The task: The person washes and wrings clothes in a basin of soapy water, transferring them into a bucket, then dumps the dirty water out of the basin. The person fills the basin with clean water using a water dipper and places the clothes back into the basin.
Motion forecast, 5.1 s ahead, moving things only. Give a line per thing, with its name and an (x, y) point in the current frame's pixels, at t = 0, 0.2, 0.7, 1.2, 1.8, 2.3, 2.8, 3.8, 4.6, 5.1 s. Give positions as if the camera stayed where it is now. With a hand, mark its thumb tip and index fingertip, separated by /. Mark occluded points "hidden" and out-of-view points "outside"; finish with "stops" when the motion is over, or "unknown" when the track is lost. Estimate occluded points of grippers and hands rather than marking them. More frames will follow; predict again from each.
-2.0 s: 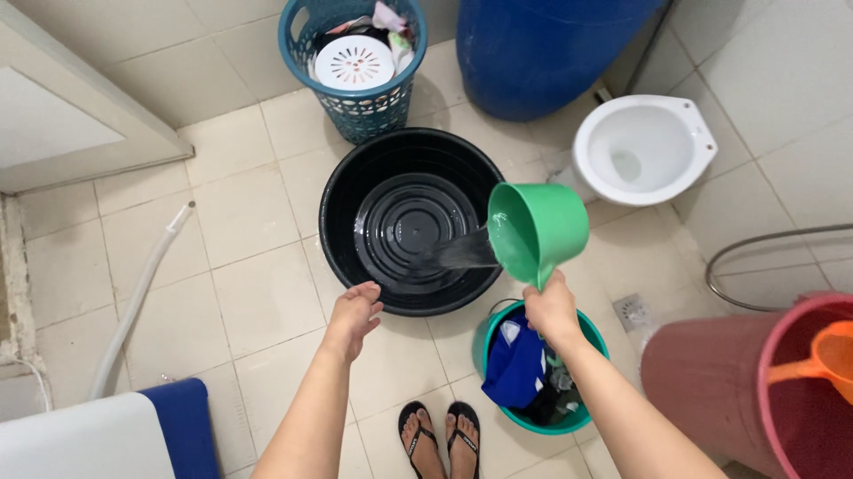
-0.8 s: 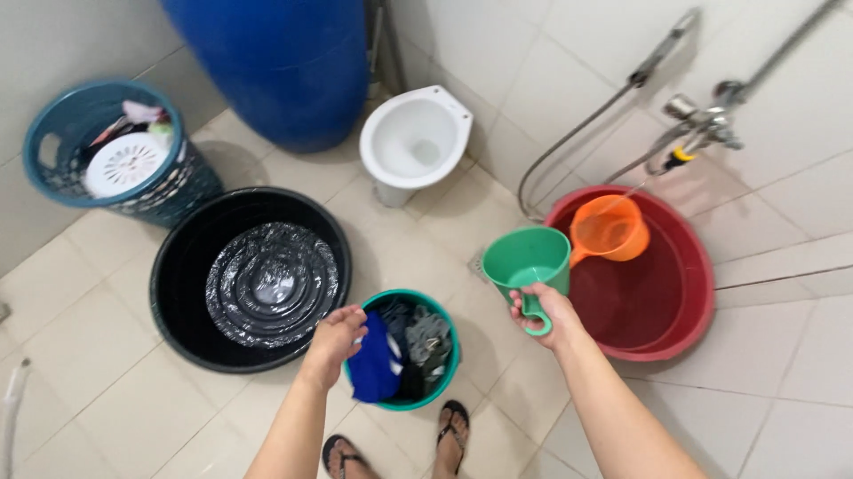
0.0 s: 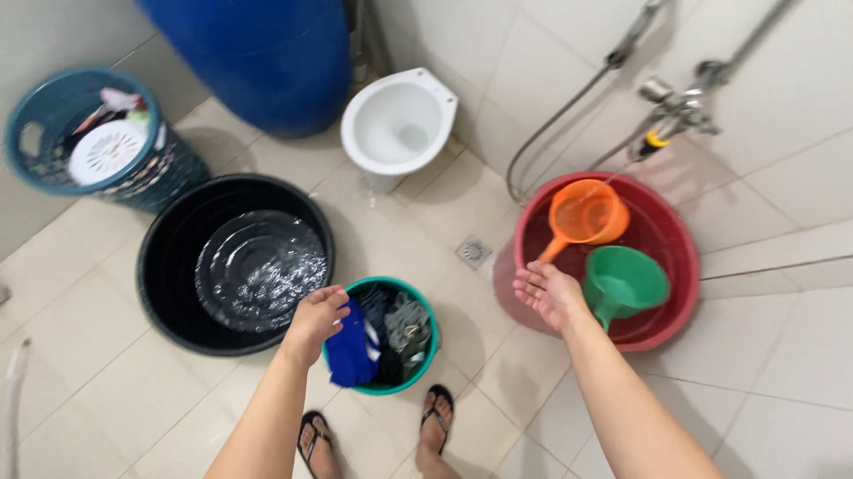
royal blue garment with white trim: (350, 349) (350, 349) (350, 349) (367, 352) (295, 299) (288, 273) stops
dark slate-blue garment: (377, 317) (377, 317) (377, 317) (377, 317) (377, 317) (377, 317) (370, 332) (304, 325) (196, 260) (234, 292)
left hand: (344, 294)/(344, 289) (297, 308)/(301, 302) (241, 343)/(244, 334) (288, 362)/(285, 346) (232, 292)/(226, 277) (267, 312)/(241, 294) (301, 346)/(289, 330) (217, 366)/(222, 352) (23, 271)/outside (194, 333)/(179, 304)
right hand: (539, 265)/(529, 267) (469, 285)/(461, 286) (360, 351)/(367, 343) (352, 350)/(362, 346) (310, 293)/(306, 290) (384, 316)/(403, 311) (376, 327)/(383, 325) (275, 310)/(283, 305) (115, 248)/(116, 236) (344, 284)/(346, 287)

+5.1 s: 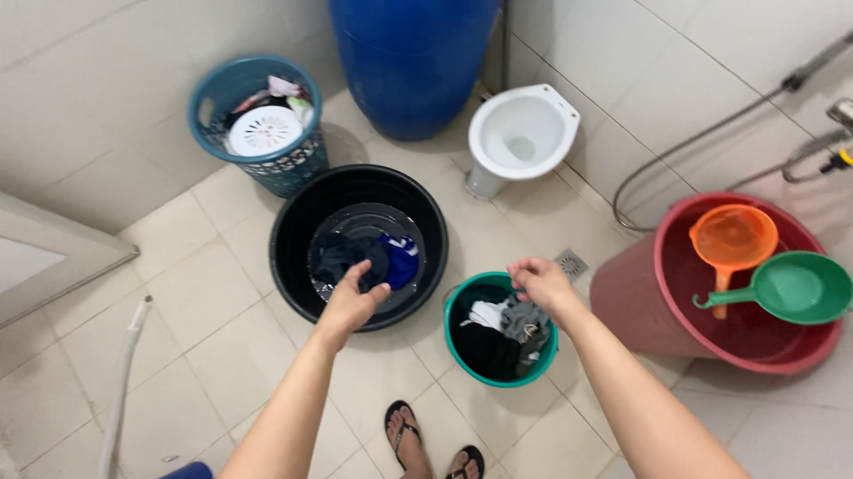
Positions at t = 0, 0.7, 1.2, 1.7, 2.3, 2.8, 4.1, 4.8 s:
gray drawstring garment: (526, 323) (526, 323) (515, 319) (491, 318) (395, 252) (409, 296) stops
white garment: (488, 314) (488, 314) (488, 314) (488, 314) (488, 314) (493, 315) (501, 307) (451, 289)
left hand: (387, 288)/(366, 262) (467, 347)/(467, 316) (462, 347)/(463, 312) (498, 350)/(477, 293) (405, 253)/(376, 218) (461, 347)/(452, 301) (395, 246)/(396, 244) (449, 277)/(437, 259)
right hand: (512, 268)/(510, 272) (515, 348)/(525, 335) (500, 331)/(514, 320) (511, 312)/(516, 304) (493, 309)/(498, 303) (488, 327)/(504, 320) (601, 324)/(600, 322) (463, 300)/(471, 284)

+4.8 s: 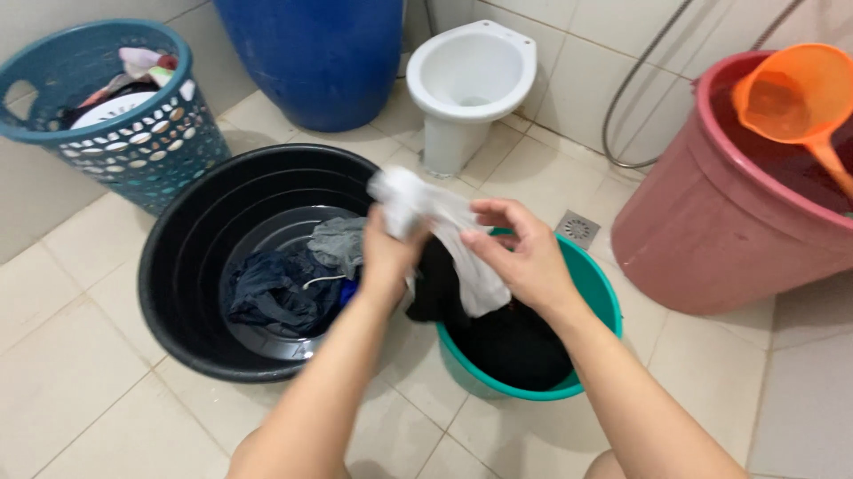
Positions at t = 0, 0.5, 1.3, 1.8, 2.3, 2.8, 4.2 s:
white garment: (440, 233) (254, 177) (288, 265) stops
black garment: (513, 346) (513, 346) (511, 338) (549, 282) (528, 304) (515, 309) (274, 272)
dark green and red patterned clothes: (477, 274) (477, 274) (477, 274) hidden hidden hidden (476, 291)
left hand: (433, 222)/(407, 203) (284, 183)/(215, 169) (465, 319)/(446, 277) (487, 275)/(474, 273) (413, 250)/(406, 247) (531, 314)/(479, 234) (371, 256)/(342, 236)
right hand: (467, 238)/(474, 211) (444, 264)/(453, 244) (509, 320)/(523, 296) (614, 235)/(607, 242) (632, 251)/(635, 266) (501, 245)/(505, 245) (492, 282)/(502, 269)

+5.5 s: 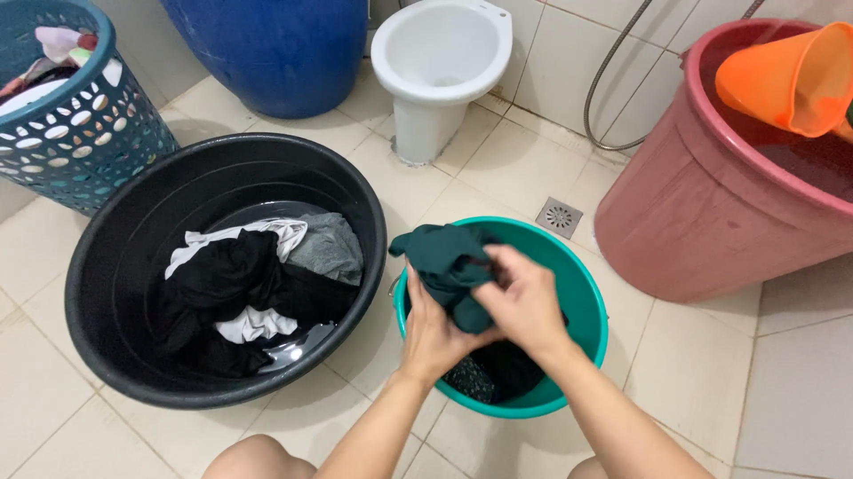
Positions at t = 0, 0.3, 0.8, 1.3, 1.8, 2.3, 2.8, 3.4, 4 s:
dark green and red patterned clothes: (449, 270) (414, 263) (211, 183) (295, 265) stops
small black cloth: hidden hidden hidden (500, 349) (463, 278) (370, 281) (301, 283) (301, 283) hidden
black garment: hidden hidden (436, 300) (436, 300) (436, 300) (436, 300) (456, 273) (509, 254) (476, 277)
left hand: (503, 337)/(427, 255) (416, 250)/(405, 223) (211, 153)/(186, 150) (416, 279)/(383, 229) (466, 275)/(464, 241) (315, 262)/(271, 210) (391, 290)/(370, 251) (478, 292)/(463, 281) (324, 189)/(334, 217)
right hand: (476, 280)/(474, 255) (456, 298)/(461, 263) (457, 292)/(462, 271) (507, 375)/(504, 329) (464, 265)/(460, 250) (451, 324)/(432, 275) (469, 287)/(482, 265) (561, 209)/(519, 208) (617, 257)/(620, 263)

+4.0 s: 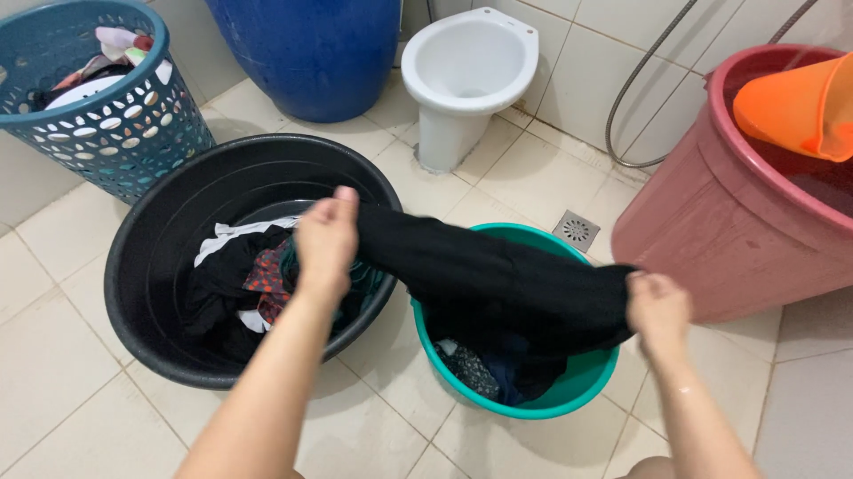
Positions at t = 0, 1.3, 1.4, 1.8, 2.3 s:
black garment: (493, 286) (236, 288) (233, 296) stops
left hand: (349, 191)/(356, 219) (261, 250)/(226, 225) (298, 261)/(269, 231) (464, 295)/(446, 249) (449, 319)/(457, 263)
right hand: (636, 275)/(639, 281) (432, 249)/(434, 241) (452, 255)/(455, 249) (516, 304)/(521, 286) (483, 346)/(467, 320)

